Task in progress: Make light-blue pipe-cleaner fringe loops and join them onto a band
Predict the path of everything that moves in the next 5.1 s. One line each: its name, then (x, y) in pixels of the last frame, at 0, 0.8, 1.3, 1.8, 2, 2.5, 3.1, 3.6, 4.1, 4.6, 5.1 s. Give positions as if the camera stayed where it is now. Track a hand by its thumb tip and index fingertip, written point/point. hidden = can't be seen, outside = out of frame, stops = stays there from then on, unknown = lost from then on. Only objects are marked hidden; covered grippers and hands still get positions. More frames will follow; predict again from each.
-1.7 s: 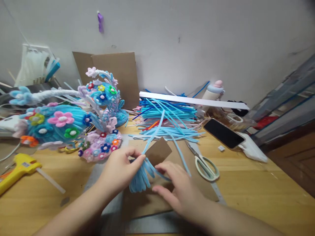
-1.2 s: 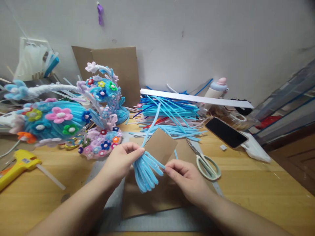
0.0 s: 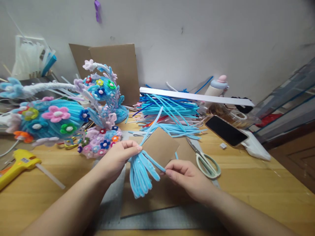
light-blue looped pipe-cleaner fringe: (142, 174) (136, 226) (131, 214) (132, 198) (135, 190) (145, 176) (142, 162) (139, 164) (132, 221) (133, 214) (139, 192)
small brown cardboard template: (159, 148) (174, 222) (161, 202) (155, 194) (154, 182) (157, 149) (153, 139) (153, 139) (171, 222) (162, 205) (159, 187)
left hand: (143, 148)/(139, 155) (151, 206)/(151, 208) (146, 189)/(142, 196) (142, 172)/(138, 180) (144, 164)/(140, 172) (148, 154)/(143, 160) (139, 142)/(136, 149) (137, 142)/(133, 149) (150, 194)/(144, 196) (148, 189)/(144, 194) (149, 168)/(142, 173)
right hand: (165, 171)/(163, 178) (166, 205)/(168, 205) (151, 185)/(156, 183) (149, 169)/(148, 170) (152, 167)/(151, 171) (155, 166)/(148, 163) (160, 158)/(160, 163) (157, 161)/(160, 167) (149, 193)/(158, 188) (155, 182)/(157, 187) (154, 165)/(156, 168)

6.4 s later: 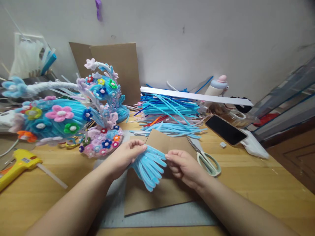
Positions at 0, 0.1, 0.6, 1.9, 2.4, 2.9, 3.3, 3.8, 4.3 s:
light-blue looped pipe-cleaner fringe: (149, 167) (147, 173) (149, 173) (162, 163) (160, 155) (151, 153) (150, 159) (153, 163) (135, 200)
small brown cardboard template: (158, 143) (156, 144) (157, 144) (162, 143) (172, 179) (169, 180) (175, 158) (182, 164) (174, 175)
left hand: (148, 147)/(147, 150) (150, 149)/(149, 156) (150, 146)/(151, 163) (172, 174)/(171, 156) (175, 181)/(182, 161) (164, 172)/(179, 158) (168, 178)/(179, 169) (173, 184)/(183, 173) (163, 161)/(155, 168)
right hand: (166, 156)/(172, 161) (164, 158)/(171, 163) (166, 157)/(172, 163) (170, 156)/(179, 161) (178, 164)/(182, 171) (176, 168)/(179, 174) (174, 172)/(178, 183) (177, 174)/(180, 183) (225, 156)/(214, 167)

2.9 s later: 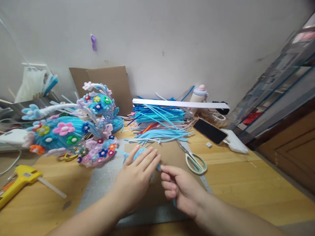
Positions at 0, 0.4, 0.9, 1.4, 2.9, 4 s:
light-blue looped pipe-cleaner fringe: (140, 156) (139, 161) (140, 163) (126, 194) (133, 194) (132, 198)
small brown cardboard template: (155, 177) (158, 158) (163, 162) (158, 172) (160, 180) (158, 185)
left hand: (151, 171)/(163, 158) (152, 174)/(161, 166) (154, 177)/(163, 168) (149, 161)/(143, 168) (151, 170)/(151, 174) (146, 180)/(149, 178)
right hand: (161, 167)/(164, 171) (159, 171)/(161, 178) (160, 171)/(161, 177) (188, 151)/(182, 160) (151, 166)/(152, 168) (148, 168)/(150, 170)

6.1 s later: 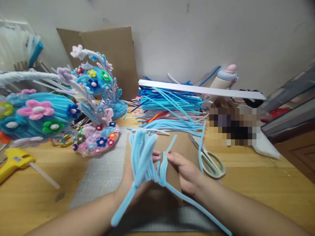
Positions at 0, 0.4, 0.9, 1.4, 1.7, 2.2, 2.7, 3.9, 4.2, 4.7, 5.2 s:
light-blue looped pipe-cleaner fringe: (144, 159) (142, 153) (142, 154) (140, 179) (137, 168) (129, 169) stops
small brown cardboard template: (171, 184) (170, 178) (173, 175) (178, 181) (172, 181) (171, 188) (170, 189) (172, 192) stops
light-blue pipe cleaner: (201, 144) (201, 144) (201, 144) (201, 144) (201, 144) (201, 144) (201, 144) (255, 159) (220, 175) hidden hidden
right hand: (164, 155)/(159, 156) (165, 152)/(160, 153) (165, 151)/(164, 154) (168, 156)/(167, 155) (161, 157)/(164, 159) (158, 159)/(161, 161) (159, 157)/(153, 156) (186, 150)/(179, 144) (171, 150)/(167, 150) (172, 151)/(172, 154) (171, 151)/(172, 154)

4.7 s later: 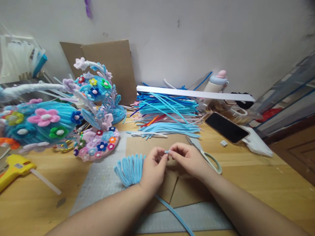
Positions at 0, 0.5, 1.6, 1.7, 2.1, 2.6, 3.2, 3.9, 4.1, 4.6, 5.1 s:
light-blue pipe cleaner: hidden hidden (195, 181) (195, 181) (200, 182) (205, 183) (217, 189) (211, 198) (209, 202) (218, 201) (230, 219)
left hand: (168, 154)/(167, 155) (168, 154)/(166, 155) (167, 155)/(169, 155) (166, 156)/(170, 158) (167, 156)/(169, 151) (170, 161)/(175, 156) (173, 163)/(175, 162) (175, 168)/(178, 167) (175, 170)/(177, 171) (177, 171)/(178, 173) (176, 172)/(177, 174)
right hand: (170, 152)/(170, 155) (168, 152)/(169, 155) (167, 150)/(169, 154) (168, 150)/(170, 155) (168, 152)/(171, 155) (171, 159)/(176, 158) (176, 161)/(180, 161) (180, 165)/(181, 170) (180, 168)/(182, 172) (181, 168)/(181, 178) (181, 174)/(185, 177)

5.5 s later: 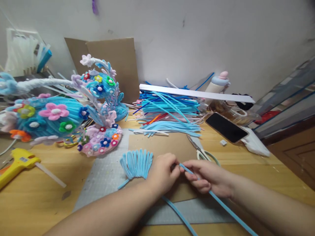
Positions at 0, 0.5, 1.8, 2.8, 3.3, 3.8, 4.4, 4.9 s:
light-blue pipe cleaner: (220, 202) (218, 202) (225, 211) (221, 156) (204, 188) (205, 180) (209, 175) (209, 175)
light-blue pipe cleaner: hidden hidden hidden hidden hidden (168, 130) (196, 130) hidden
short white pipe-cleaner piece: (157, 132) (157, 132) (157, 132) (157, 132) (157, 132) (157, 132) (174, 121) (171, 140)
left hand: (178, 167)/(179, 169) (181, 170)/(181, 170) (183, 174)/(180, 176) (181, 166)/(182, 168) (168, 152)/(174, 156) (170, 153)/(174, 160) stops
right hand: (183, 165)/(185, 172) (185, 170)/(188, 174) (187, 175)/(191, 178) (218, 129)/(220, 119) (185, 165)/(172, 160) (175, 129)/(174, 130) (206, 137)/(201, 138) unknown

